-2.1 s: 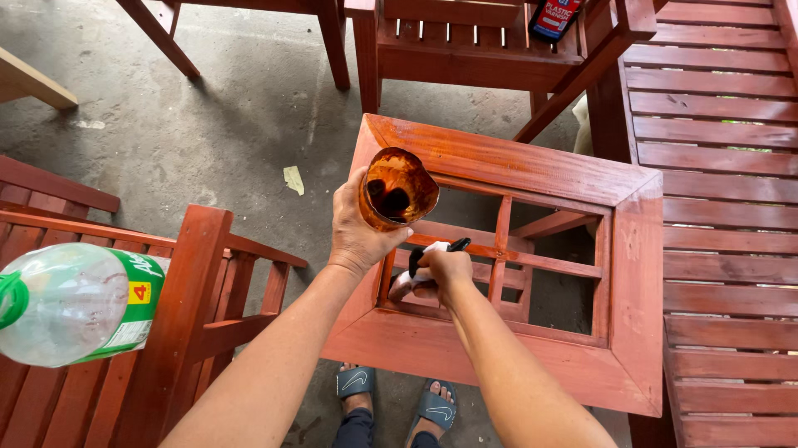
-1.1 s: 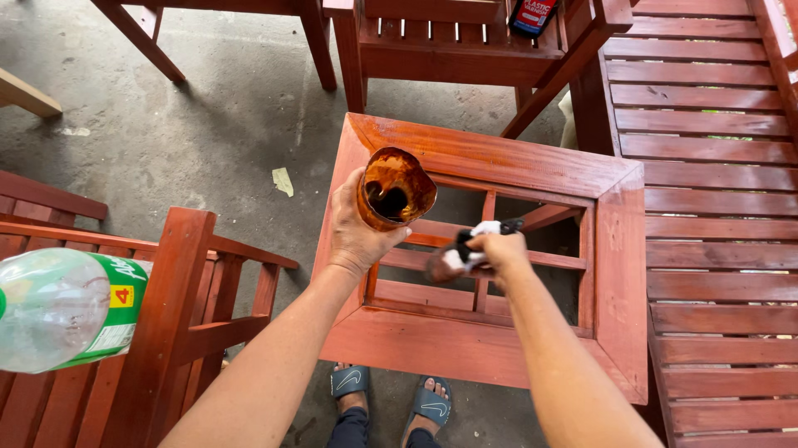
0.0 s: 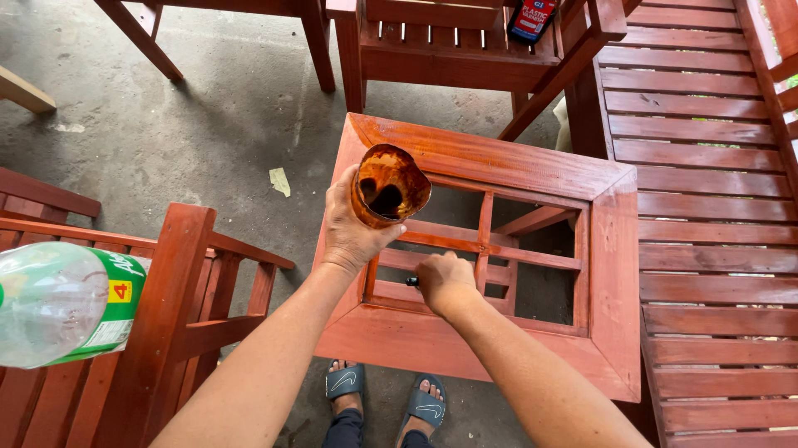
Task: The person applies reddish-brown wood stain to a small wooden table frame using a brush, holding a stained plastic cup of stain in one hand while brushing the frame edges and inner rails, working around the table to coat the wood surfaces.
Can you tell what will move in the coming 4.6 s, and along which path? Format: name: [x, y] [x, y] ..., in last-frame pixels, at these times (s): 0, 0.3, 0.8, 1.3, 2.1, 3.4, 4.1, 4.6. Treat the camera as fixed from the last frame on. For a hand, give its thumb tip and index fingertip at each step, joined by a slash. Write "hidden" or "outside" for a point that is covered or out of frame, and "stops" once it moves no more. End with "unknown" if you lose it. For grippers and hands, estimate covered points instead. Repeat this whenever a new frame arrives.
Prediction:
stained plastic cup: [389, 187] [395, 191] [420, 193] [426, 195] [440, 194] [447, 200] [431, 196] [446, 197]
black paintbrush wrapped in white cloth: [424, 277] [431, 293] [522, 261] [512, 278] [527, 257] [497, 271] [517, 285] [509, 280]
left hand: [404, 227]/[359, 166] [409, 231]/[363, 170] [431, 232]/[392, 172] [438, 233]/[397, 173] [452, 232]/[413, 172] [458, 239]/[420, 179] [442, 235]/[402, 176] [456, 238]/[416, 175]
right hand: [428, 285]/[430, 284] [436, 296]/[433, 292] [523, 270]/[521, 262] [517, 286]/[516, 273] [526, 266]/[532, 253] [495, 267]/[496, 265] [520, 270]/[515, 271] [509, 267]/[509, 265]

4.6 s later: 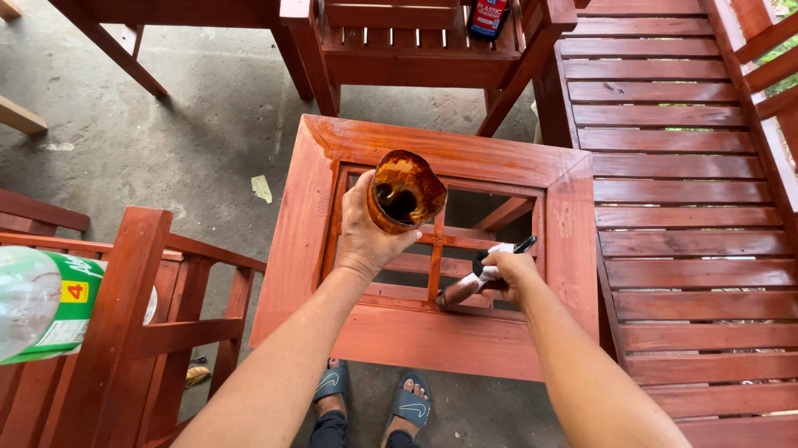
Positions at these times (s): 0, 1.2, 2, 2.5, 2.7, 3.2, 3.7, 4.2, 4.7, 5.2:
stained plastic cup: [405, 192] [412, 193] [415, 196] [433, 198] stops
black paintbrush wrapped in white cloth: [484, 274] [470, 248] [494, 257] [530, 281] [537, 273] [520, 277] [530, 276] [499, 272] [483, 287] [497, 261]
left hand: [419, 232]/[374, 171] [431, 229]/[384, 173] [428, 235]/[385, 176] [443, 240]/[402, 178] stops
right hand: [483, 261]/[483, 259] [462, 244]/[466, 236] [487, 249]/[503, 238] [527, 269]/[533, 268] [529, 275]/[538, 260] [519, 266]/[526, 261] [534, 265]/[537, 261] [497, 279]/[498, 264] [488, 286]/[477, 285] [499, 265]/[499, 264]

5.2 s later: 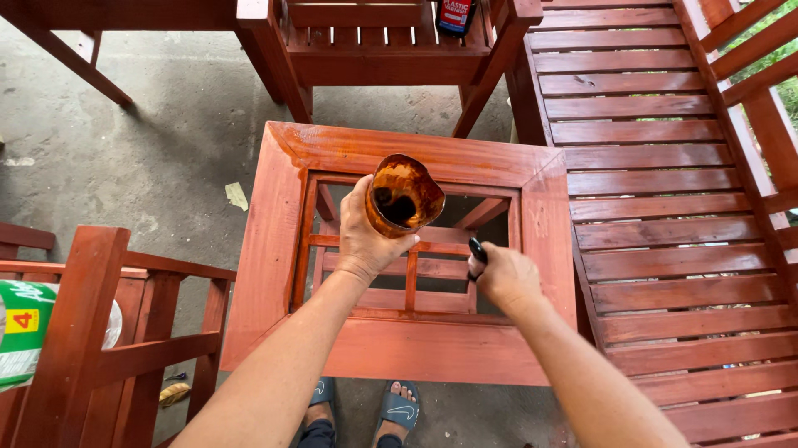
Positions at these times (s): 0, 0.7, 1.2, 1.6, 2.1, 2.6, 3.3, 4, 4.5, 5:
stained plastic cup: [404, 197] [397, 197] [402, 199] [404, 197] [401, 197] [403, 200] [419, 210] [432, 224] [440, 222] [422, 218]
black paintbrush wrapped in white cloth: [476, 259] [427, 288] [480, 284] [452, 286] [516, 256] [437, 266] [489, 262] [446, 252] [509, 230] [532, 282]
left hand: [417, 236]/[373, 176] [414, 234]/[368, 177] [419, 238]/[372, 179] [417, 237]/[373, 178] [415, 236]/[373, 177] [414, 238]/[371, 178] [425, 247]/[391, 186] [432, 262]/[413, 193] [442, 266]/[420, 198] [426, 262]/[399, 197]
right hand: [478, 263]/[479, 262] [432, 303]/[421, 304] [479, 296]/[473, 292] [451, 301]/[449, 301] [517, 261]/[522, 255] [430, 269]/[440, 264] [480, 267]/[487, 261] [444, 255]/[438, 241] [503, 239]/[517, 228] [530, 286]/[535, 282]

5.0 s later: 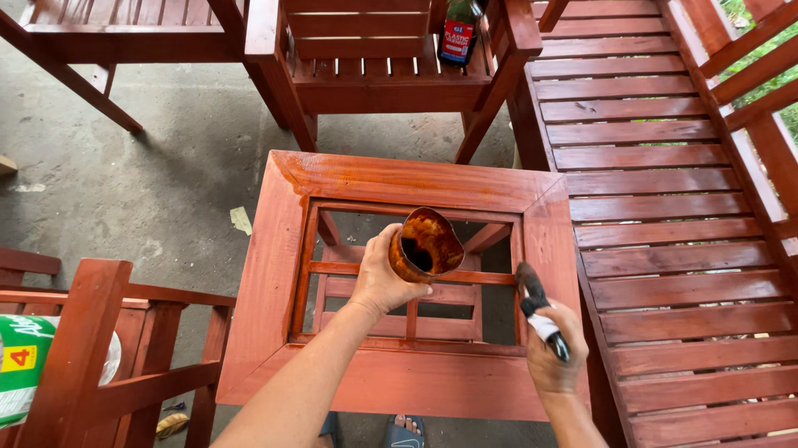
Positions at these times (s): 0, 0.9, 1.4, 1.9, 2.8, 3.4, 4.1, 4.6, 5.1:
stained plastic cup: [425, 245] [424, 238] [444, 248] [429, 245] [415, 220] [384, 208] [388, 208] stops
black paintbrush wrapped in white cloth: [539, 311] [549, 258] [555, 328] [514, 329] [476, 282] [488, 268] [523, 253] [537, 257] [498, 259]
left hand: [430, 290]/[402, 225] [433, 282]/[401, 220] [451, 295]/[419, 225] [439, 291]/[404, 224] [427, 261]/[385, 203] [398, 250]/[356, 191] [402, 251]/[362, 190] [407, 254]/[369, 193] [407, 253]/[370, 190]
right hand: [536, 315]/[542, 311] [550, 260]/[557, 249] [560, 323]/[555, 316] [524, 335]/[511, 320] [486, 286]/[478, 279] [491, 264]/[484, 267] [525, 257]/[524, 247] [520, 260]/[529, 254] [493, 264]/[500, 258]

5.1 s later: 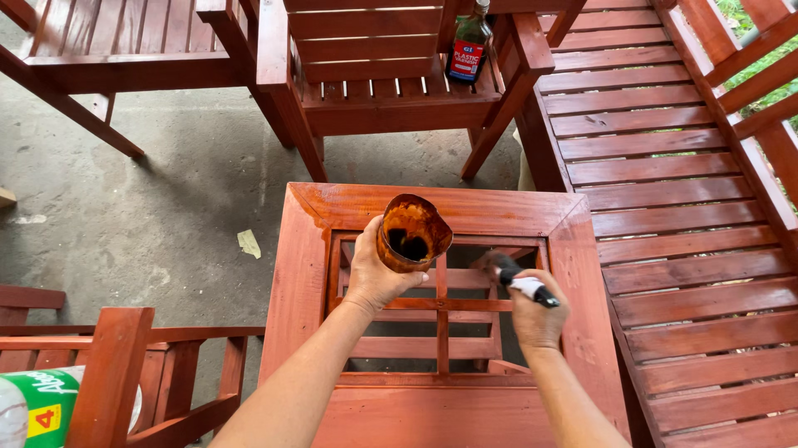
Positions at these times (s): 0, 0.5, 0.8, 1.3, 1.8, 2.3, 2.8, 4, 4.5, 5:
stained plastic cup: [413, 233] [414, 232] [410, 227] [404, 229] [409, 228] [409, 227] [406, 224] [412, 211] [416, 195] [417, 207]
black paintbrush wrapped in white cloth: [517, 277] [467, 271] [474, 277] [445, 285] [453, 282] [456, 277] [497, 259] [529, 284] [473, 268] [474, 307]
left hand: [428, 277]/[387, 215] [427, 275]/[387, 215] [424, 270]/[382, 208] [418, 271]/[373, 211] [424, 271]/[381, 209] [424, 270]/[380, 209] [421, 268]/[378, 208] [426, 255]/[388, 191] [429, 241]/[387, 176] [430, 254]/[386, 189]
right hand: [513, 282]/[520, 277] [465, 275]/[468, 267] [465, 293]/[463, 290] [454, 286]/[450, 285] [454, 280]/[448, 280] [462, 274]/[453, 269] [494, 265]/[496, 257] [529, 279]/[522, 277] [477, 273]/[473, 267] [484, 316]/[475, 310]

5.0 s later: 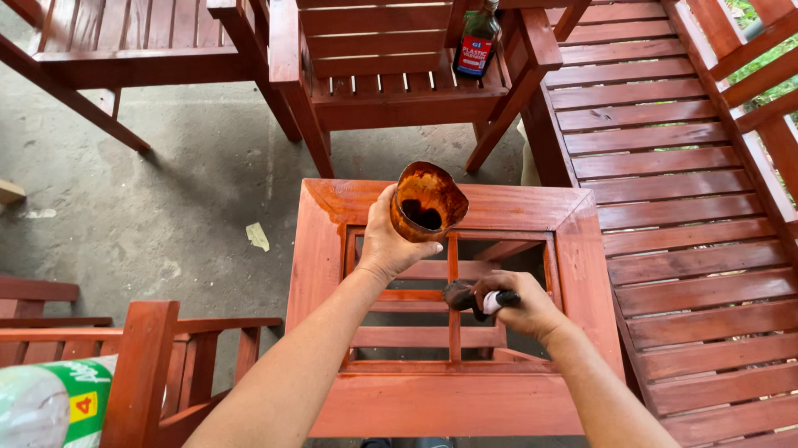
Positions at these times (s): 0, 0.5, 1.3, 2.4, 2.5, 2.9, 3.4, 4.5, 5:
stained plastic cup: [426, 202] [419, 210] [365, 210] [390, 190] [391, 186] [440, 174] [419, 160] [427, 146] [464, 135]
black paintbrush wrapped in white cloth: [481, 299] [483, 355] [378, 343] [402, 299] [424, 300] [563, 307] [470, 269] [448, 263] [549, 267]
left hand: [439, 247]/[396, 184] [436, 257]/[385, 196] [392, 252]/[335, 194] [405, 236]/[359, 172] [406, 233]/[357, 169] [455, 221]/[407, 155] [437, 201]/[387, 143] [442, 188]/[394, 131] [480, 176]/[434, 121]
right hand: [492, 306]/[483, 301] [492, 355]/[482, 352] [385, 346]/[374, 338] [399, 305]/[407, 295] [420, 305]/[428, 295] [564, 305]/[577, 296] [469, 280]/[463, 268] [455, 274]/[451, 269] [558, 276]/[549, 269]

